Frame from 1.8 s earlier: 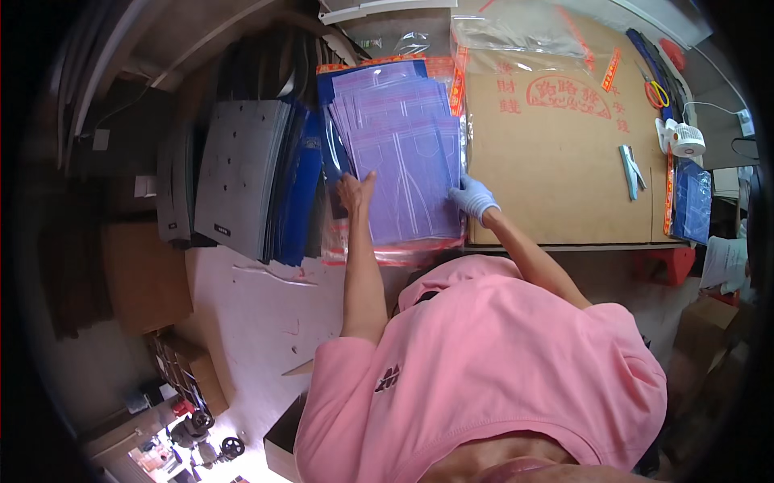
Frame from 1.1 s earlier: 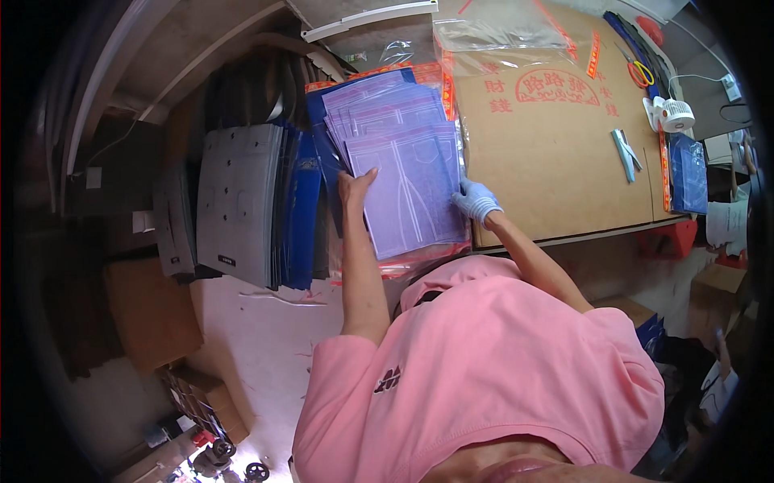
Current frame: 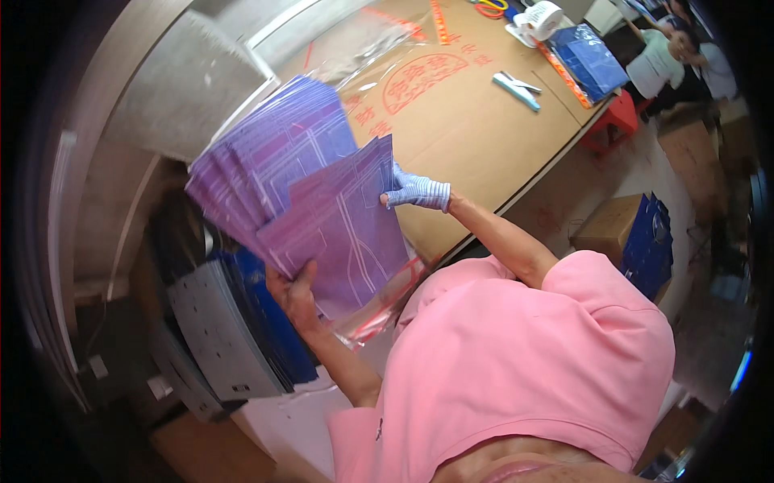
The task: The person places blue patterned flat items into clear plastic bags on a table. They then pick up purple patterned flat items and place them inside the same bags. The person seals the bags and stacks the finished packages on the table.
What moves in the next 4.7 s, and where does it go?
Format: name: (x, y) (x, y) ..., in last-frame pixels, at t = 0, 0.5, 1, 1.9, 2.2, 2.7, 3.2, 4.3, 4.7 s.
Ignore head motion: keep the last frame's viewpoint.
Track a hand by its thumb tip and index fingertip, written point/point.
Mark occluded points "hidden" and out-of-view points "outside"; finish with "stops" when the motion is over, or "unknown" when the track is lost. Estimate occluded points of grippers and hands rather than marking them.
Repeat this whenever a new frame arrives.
stack of purple trouser-patterned sheets: (308, 193) (442, 144) (443, 140) (485, 42) (490, 39) stops
light blue and white stapler: (518, 89) (518, 89) (518, 89) (528, 99) (522, 99) (549, 132) (597, 157) (630, 170) (634, 169)
yellow and orange scissors: (489, 6) (489, 6) (489, 6) (489, 6) (489, 6) (489, 6) (489, 6) (494, 9) outside
left hand: (316, 258)/(287, 236) (409, 193)/(393, 178) (414, 188)/(399, 176) (451, 42)/(446, 46) (456, 41)/(450, 47) (475, 163)/(468, 133) (498, 109)/(488, 105) (495, 17)/(493, 13) outside
right hand: (382, 200)/(385, 155) (481, 157)/(471, 134) (473, 165)/(467, 151) (546, 117)/(552, 98) (532, 120)/(539, 95) (554, 155)/(563, 143) (609, 167)/(586, 167) (634, 181)/(620, 175) (637, 181)/(622, 173)

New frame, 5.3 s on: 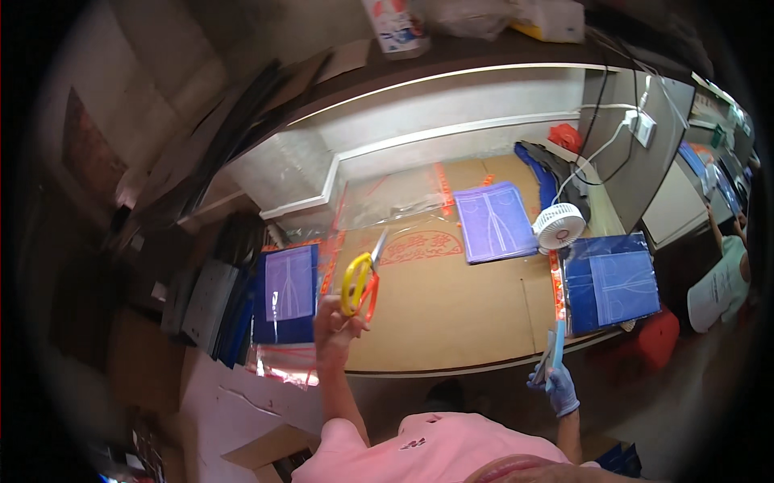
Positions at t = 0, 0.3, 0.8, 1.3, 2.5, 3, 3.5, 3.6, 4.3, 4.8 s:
light blue and white stapler: (551, 354) (514, 314) (424, 105) (368, 32) hidden hidden hidden hidden hidden hidden
yellow and orange scissors: (364, 278) (257, 240) (238, 47) hidden hidden hidden hidden hidden hidden hidden
bagged navy shirt and purple trousers set: (287, 293) (287, 293) (287, 293) (287, 293) (287, 293) (291, 296) (294, 298) (299, 298) (303, 300) (246, 284)
left hand: (362, 319)/(349, 303) (218, 306)/(209, 282) (227, 54)/(221, 49) (379, 73)/(376, 68) (290, 354)/(287, 350) (326, 318)/(314, 308) (293, 336)/(279, 346) (285, 339)/(270, 350) (255, 328)/(249, 332) (196, 308)/(195, 309)
right hand: (553, 369)/(543, 363) (520, 352)/(514, 328) (433, 163)/(441, 116) (352, 31)/(339, 15) unknown

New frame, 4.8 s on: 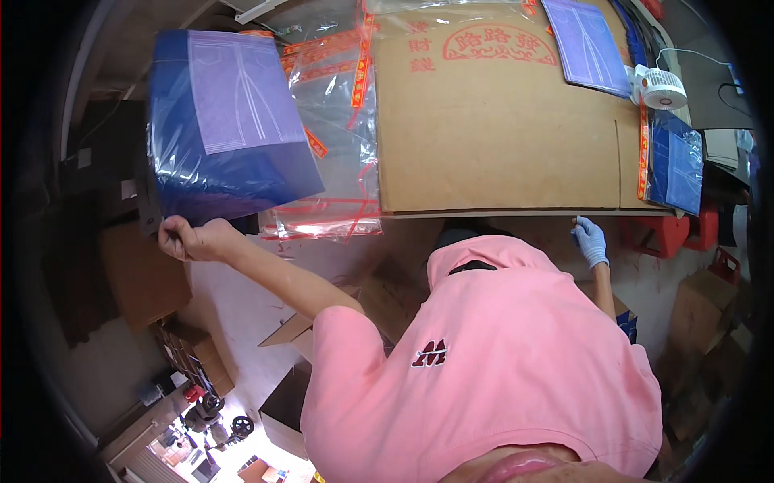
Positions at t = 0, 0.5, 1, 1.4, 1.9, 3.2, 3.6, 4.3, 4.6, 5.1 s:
bagged navy shirt and purple trousers set: (232, 123) (624, 142) (608, 189) (623, 203) (616, 273) (518, 388) (500, 366) (506, 373) (521, 400) (562, 395)
left hand: (171, 214)/(171, 217) (410, 169)/(402, 159) (467, 210)/(466, 215) (474, 168)/(475, 170) (492, 147)/(495, 150) (524, 283)/(529, 272) (503, 222)/(503, 212) (490, 226)/(490, 215) (507, 238)/(505, 228) (542, 324)/(537, 323)
right hand: (577, 226)/(574, 221) (560, 201)/(537, 192) (554, 224)/(549, 224) (545, 230)/(541, 237) (528, 259)/(519, 264) (460, 339)/(460, 335) (442, 333)/(442, 330) (450, 339)/(452, 337) (467, 382)/(469, 380) (490, 343)/(505, 340)

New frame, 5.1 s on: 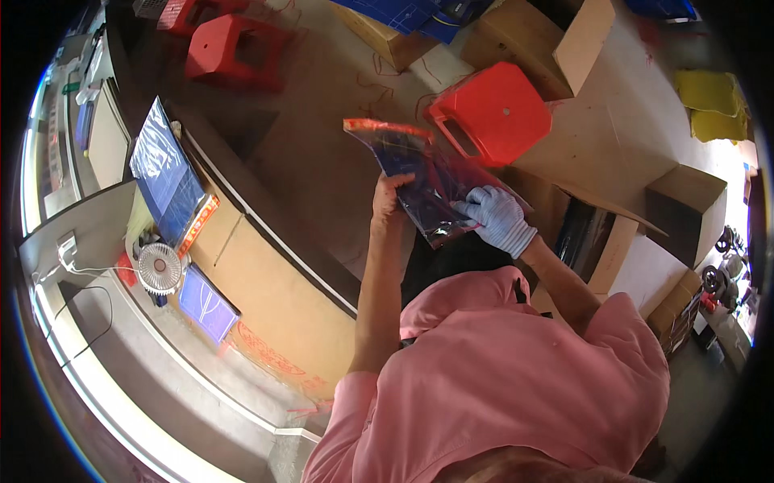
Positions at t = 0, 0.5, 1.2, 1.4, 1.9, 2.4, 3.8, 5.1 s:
bagged navy shirt and purple trousers set: (429, 179) (462, 123) (495, 112) (486, 127) (481, 123) stops
bagged navy shirt and blue trousers set: (169, 175) (169, 175) (169, 175) (169, 175) (169, 175) (170, 186) (233, 227) (500, 117)
left hand: (404, 175)/(413, 161) (386, 164)/(383, 151) (379, 299)/(375, 293) (362, 329)/(351, 334) (375, 335)/(358, 347) (328, 302)/(306, 307) (284, 310)/(271, 285) (410, 263)/(405, 257)
right hand: (471, 224)/(456, 205) (511, 151)/(510, 145) (511, 143)/(511, 146) (473, 139)/(470, 130) (311, 190)/(316, 189) (212, 188)/(200, 185) (333, 209)/(329, 213) (528, 145)/(527, 146)

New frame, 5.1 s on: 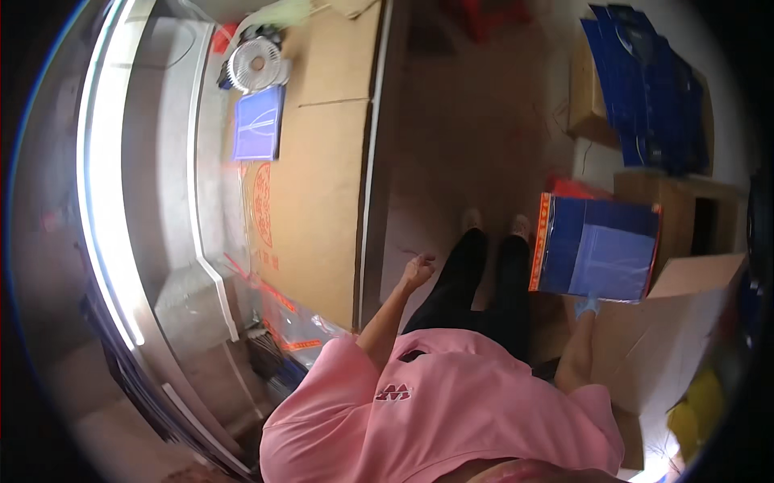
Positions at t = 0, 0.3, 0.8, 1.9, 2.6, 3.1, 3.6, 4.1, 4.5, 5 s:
bagged navy shirt and blue trousers set: (596, 249) (608, 246) (607, 226) stops
clear plastic bag with orange header: (239, 217) (239, 217) (239, 217) (266, 237) (257, 241) (289, 239) (328, 219) (314, 216) (309, 219) (308, 218)
left hand: (434, 269)/(434, 261) (415, 263)/(413, 248) (308, 274)/(310, 271) (258, 279)/(259, 281) (248, 278)/(250, 276) (308, 264)/(310, 261) (311, 296)/(305, 301) (349, 279)/(338, 270) (337, 273)/(336, 271) (331, 273)/(331, 273)
right hand: (589, 289)/(588, 288) (595, 263)/(598, 257) (422, 171)/(424, 174) (341, 199)/(340, 198) (337, 201)/(338, 197) (308, 252)/(323, 231) (343, 195)/(344, 171) (315, 202)/(301, 186) (334, 170)/(331, 146) (316, 232)/(329, 238)

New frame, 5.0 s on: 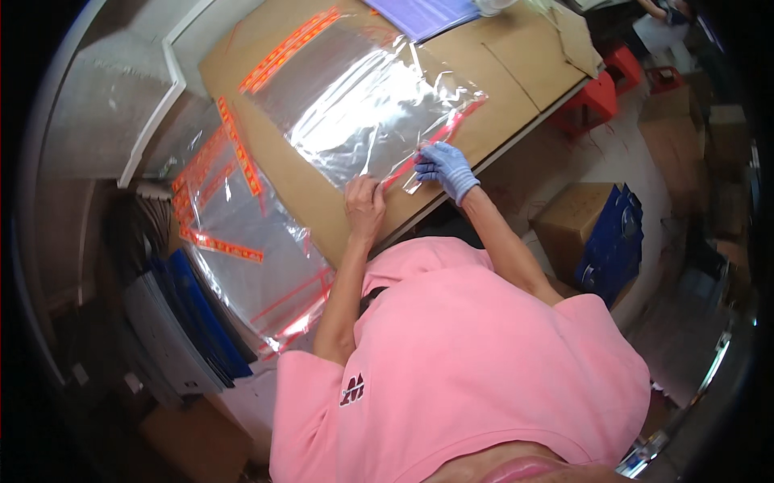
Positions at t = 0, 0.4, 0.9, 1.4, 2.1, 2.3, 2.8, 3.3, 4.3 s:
clear plastic bag with orange header: (363, 106) (356, 102) (352, 95) stops
left hand: (380, 184)/(378, 184) (424, 160)/(417, 155) (495, 166)/(494, 164) (581, 135)/(573, 136) (538, 36)/(534, 41) (614, 81)/(609, 78) (602, 71)/(601, 69) (610, 36)/(610, 34) (612, 21)/(610, 15)
right hand: (427, 139)/(421, 154) (481, 163)/(433, 159) (574, 167)/(540, 135) (597, 179)/(606, 157) (621, 158)/(625, 144) (623, 124)/(624, 108) (615, 82)/(606, 68) (633, 66)/(630, 48) (645, 28)/(628, 21)

